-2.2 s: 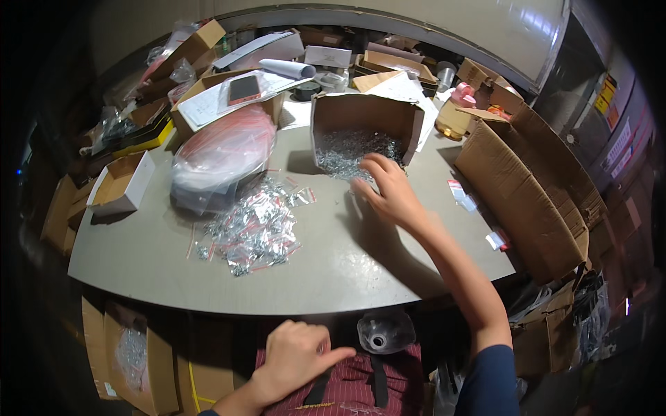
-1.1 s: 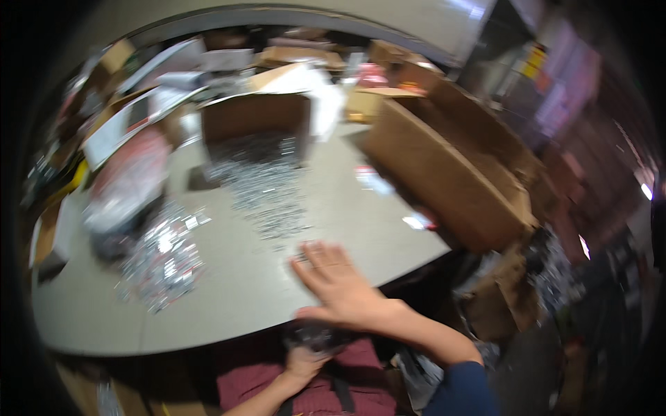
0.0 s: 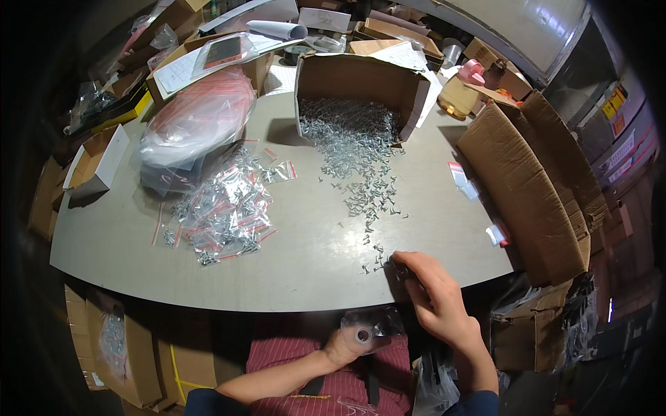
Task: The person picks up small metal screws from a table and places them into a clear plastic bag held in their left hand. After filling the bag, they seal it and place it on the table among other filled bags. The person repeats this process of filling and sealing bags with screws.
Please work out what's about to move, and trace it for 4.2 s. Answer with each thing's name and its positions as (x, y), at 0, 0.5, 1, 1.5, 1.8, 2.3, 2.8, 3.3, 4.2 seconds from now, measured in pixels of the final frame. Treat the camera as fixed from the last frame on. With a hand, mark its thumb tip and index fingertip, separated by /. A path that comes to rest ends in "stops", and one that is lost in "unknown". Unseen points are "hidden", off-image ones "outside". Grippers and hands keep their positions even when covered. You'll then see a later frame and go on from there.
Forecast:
bunch of small metal screws: (382, 261) (377, 261) (377, 263) (377, 266) (376, 260) (381, 254) (384, 261) (385, 265) (369, 241)
left hand: (385, 341)/(382, 328) (381, 341)/(381, 327) (391, 337)/(389, 319) (391, 339)/(389, 321) (392, 336)/(387, 322) (389, 341)/(388, 313) stops
right hand: (415, 285)/(401, 258) (410, 275)/(395, 263) (403, 286)/(384, 272) (410, 291)/(386, 272) (397, 293)/(376, 276) (410, 273)/(392, 257) (415, 281)/(393, 261) (415, 277)/(395, 263) (400, 264)/(374, 241)

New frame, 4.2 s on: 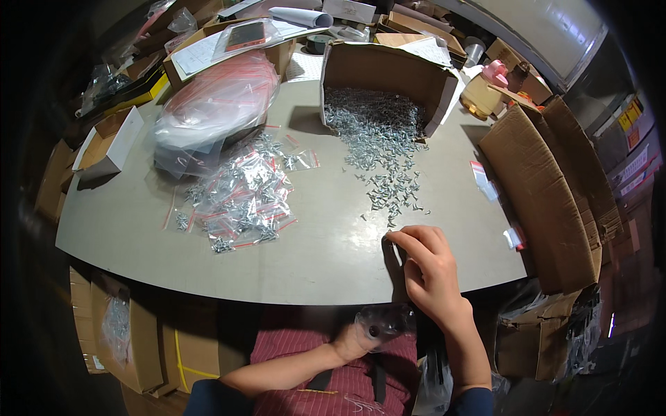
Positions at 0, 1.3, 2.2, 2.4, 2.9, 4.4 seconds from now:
small clear zip bag: hidden (355, 363) (369, 373) (371, 373) hidden hidden
small clear zip bag: hidden hidden hidden hidden (490, 189) (370, 368)
bunch of small metal screws: (388, 236) (355, 363) hidden hidden hidden hidden
left hand: (396, 335)/(398, 311) (368, 387)/(377, 365) (360, 360)/(363, 362) (361, 364)/(365, 366) (306, 263)/(321, 240) (356, 363)/(367, 347)
right hand: (418, 261)/(394, 236) (399, 382)/(389, 369) (372, 370)/(377, 360) (376, 371)/(380, 366) (488, 196)/(496, 188) (384, 378)/(386, 367)

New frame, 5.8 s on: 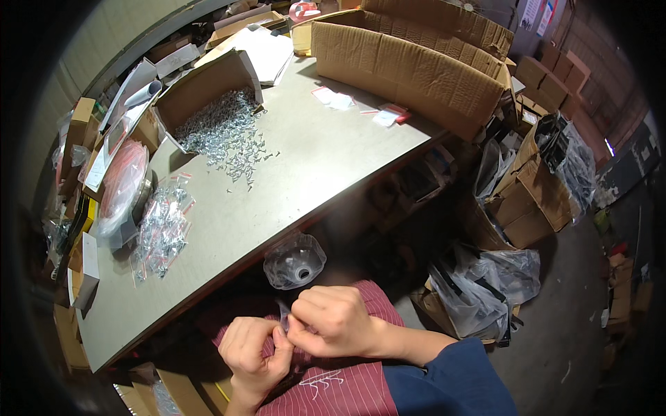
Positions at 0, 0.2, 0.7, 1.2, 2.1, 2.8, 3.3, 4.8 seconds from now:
small clear zip bag: (284, 317) (286, 318) (287, 333) (286, 328) (331, 281) hidden hidden hidden
clear plastic funnel: (295, 261) (295, 261) (295, 261) (295, 261) (311, 263) (337, 273) (349, 288) (338, 276)
bunch of small metal screws: hidden hidden hidden hidden hidden (260, 168) (262, 205) (263, 202)
left hand: (280, 333)/(275, 329) (296, 330)/(281, 304) (303, 347)/(290, 321) (274, 326)/(274, 311) (342, 284)/(336, 274) (361, 282)/(354, 264) (370, 293)/(368, 281) (361, 285)/(353, 263)
right hand: (293, 319)/(307, 318) (292, 322)/(308, 320) (312, 342)/(299, 331) (304, 330)/(300, 328) (348, 288)/(328, 274) (268, 213)/(263, 160) (295, 283)/(278, 213) (315, 207)/(285, 200)

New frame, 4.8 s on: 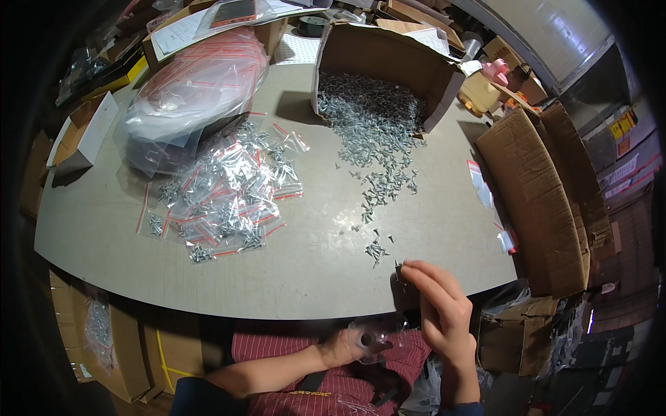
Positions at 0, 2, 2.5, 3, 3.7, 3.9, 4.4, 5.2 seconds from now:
bunch of small metal screws: (383, 256) (377, 250) (372, 248) (373, 247) (375, 248) (375, 247) (377, 250) (371, 246)
right hand: (425, 295)/(409, 273) (415, 295)/(399, 276) (405, 317)/(388, 306) (395, 278)/(382, 262) (430, 277)/(418, 249) (424, 272)/(408, 238) (408, 267)/(391, 252) (415, 304)/(398, 296)

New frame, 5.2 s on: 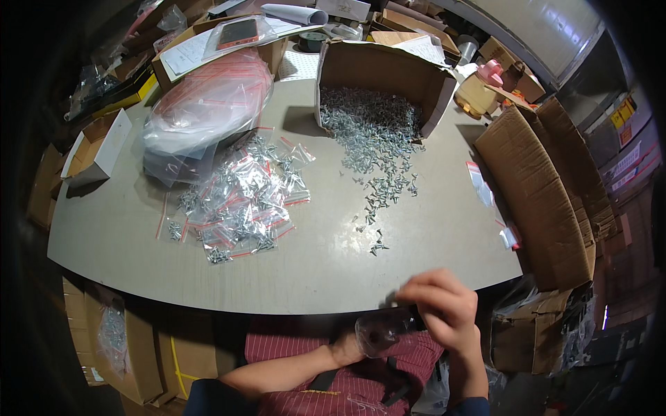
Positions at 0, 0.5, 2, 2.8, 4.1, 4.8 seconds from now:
small clear zip bag: hidden hidden hidden (368, 330) (374, 368) hidden
clear plastic funnel: (383, 332) (383, 333) (383, 330) (384, 323) (401, 350) (401, 350)
bunch of small metal screws: (378, 245) (376, 247) (390, 254) hidden hidden hidden
left hand: (393, 342)/(395, 327) (395, 347)/(397, 328) (389, 343)/(394, 322) (389, 333)/(388, 322) (367, 365)/(370, 363) (237, 260)/(234, 242)
right hand: (421, 300)/(404, 291) (385, 261)/(379, 248) (412, 278)/(400, 261) (421, 346)/(421, 337) (379, 372)/(384, 362) (463, 251)/(468, 244)

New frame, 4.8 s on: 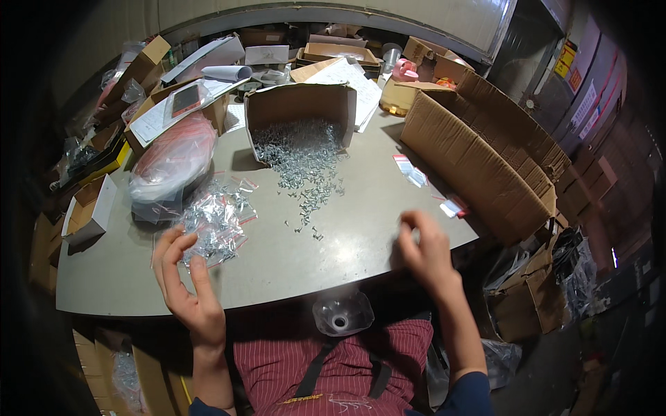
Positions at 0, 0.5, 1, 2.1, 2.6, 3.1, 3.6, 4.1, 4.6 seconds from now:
small clear zip bag: hidden (400, 236) (367, 317) (359, 344) (353, 326) (342, 343) (344, 329) (327, 338) (330, 338)
left hand: (205, 261)/(201, 248) (307, 310)/(317, 301) (356, 318)/(360, 308) (356, 347)/(350, 348) (350, 337)/(346, 325) (355, 356)/(347, 332) (351, 338)/(354, 318) (328, 321)/(321, 308) (350, 344)/(334, 340)
right hand: (404, 230)/(407, 222) (395, 260)/(398, 252) (375, 316)/(371, 307) (356, 359)/(369, 358) (360, 327)/(372, 332) (363, 355)/(353, 344) (357, 340)/(358, 335) (333, 343)/(335, 333) (344, 245)/(334, 232)

